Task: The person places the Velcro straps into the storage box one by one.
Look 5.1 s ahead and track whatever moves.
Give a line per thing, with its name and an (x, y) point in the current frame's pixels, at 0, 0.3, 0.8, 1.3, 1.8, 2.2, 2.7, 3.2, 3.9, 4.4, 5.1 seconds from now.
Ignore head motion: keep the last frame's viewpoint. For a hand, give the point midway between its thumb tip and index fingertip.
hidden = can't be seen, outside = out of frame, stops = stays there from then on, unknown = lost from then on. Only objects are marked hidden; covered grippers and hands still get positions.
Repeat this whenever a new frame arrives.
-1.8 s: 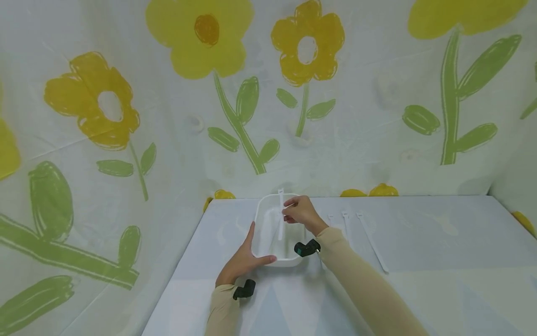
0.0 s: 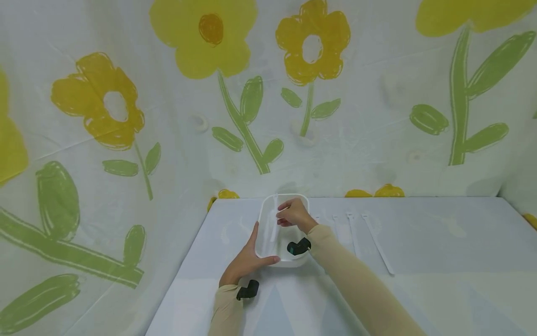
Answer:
white Velcro strap: (274, 222) (274, 226) (274, 230) (274, 233) stops
right hand: (276, 213) (276, 216) (276, 220) (276, 223) (276, 224) (273, 214) (293, 202) (339, 194) (368, 201) (372, 207) (372, 218)

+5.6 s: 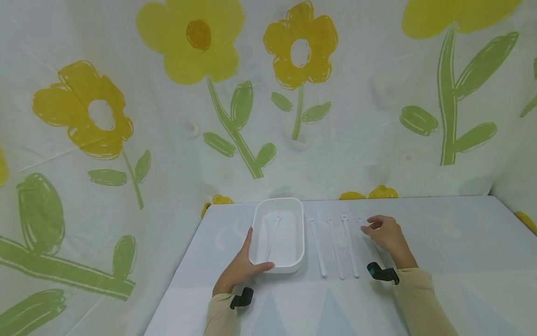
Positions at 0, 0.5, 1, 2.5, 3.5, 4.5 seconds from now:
right hand: (366, 226) (369, 231) (368, 235) (371, 243) (371, 240) (368, 235)

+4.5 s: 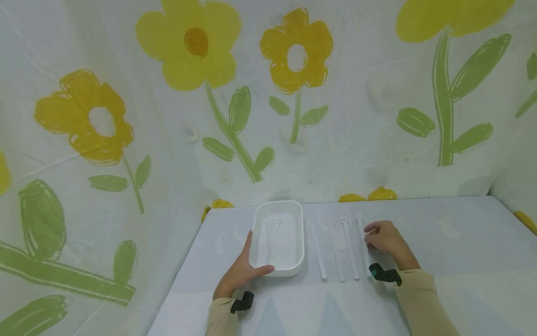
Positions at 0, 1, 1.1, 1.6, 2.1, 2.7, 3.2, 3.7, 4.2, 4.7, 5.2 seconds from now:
white Velcro strap: (365, 245) (360, 240) (359, 240) (356, 238) (350, 236) (338, 227) (328, 221) (318, 217) (308, 216) (301, 215) (294, 213)
right hand: (367, 237) (361, 232) (361, 231) (358, 231) (351, 229) (338, 218) (328, 212) (318, 209) (308, 208) (302, 207) (294, 206)

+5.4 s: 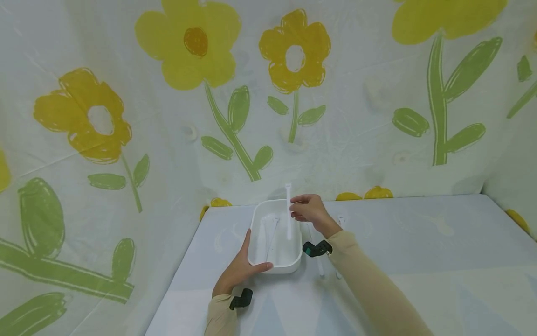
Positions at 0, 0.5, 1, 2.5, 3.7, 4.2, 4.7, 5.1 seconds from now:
white Velcro strap: (289, 212) (282, 213) (278, 215) (268, 227) (267, 234) (267, 239) (267, 251) (267, 251)
right hand: (289, 205) (282, 207) (277, 209) (268, 221) (268, 227) (267, 224) (271, 214) (294, 205)

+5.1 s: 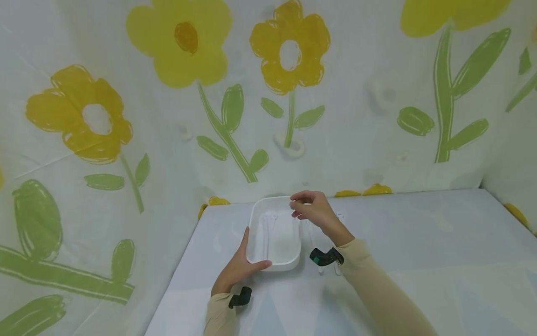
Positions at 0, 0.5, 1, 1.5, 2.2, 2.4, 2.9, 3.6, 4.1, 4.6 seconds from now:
white Velcro strap: (340, 219) (340, 219) (340, 219) (340, 219) (340, 219) (340, 219) (340, 219) (346, 263) stops
left hand: (256, 244) (256, 255) (249, 263) stops
right hand: (289, 203) (322, 208) (336, 221) (345, 222) (346, 233) (346, 237) (346, 244) (346, 250) stops

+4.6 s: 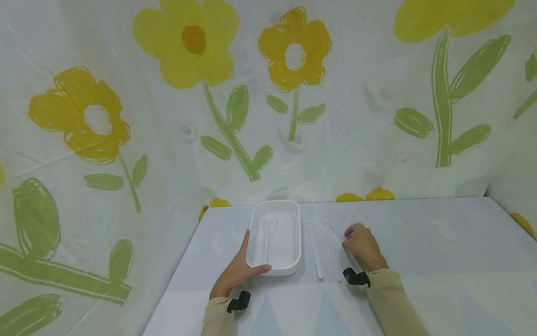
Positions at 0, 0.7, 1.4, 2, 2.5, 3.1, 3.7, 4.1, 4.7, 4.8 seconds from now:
white Velcro strap: (344, 246) (345, 246) (343, 246) (342, 244) (339, 244) (338, 242) (328, 240) (320, 233) (309, 226) (306, 225)
right hand: (346, 242) (347, 242) (344, 240) (342, 239) (339, 238) (337, 235) (325, 231) (317, 222) (307, 216) (305, 215)

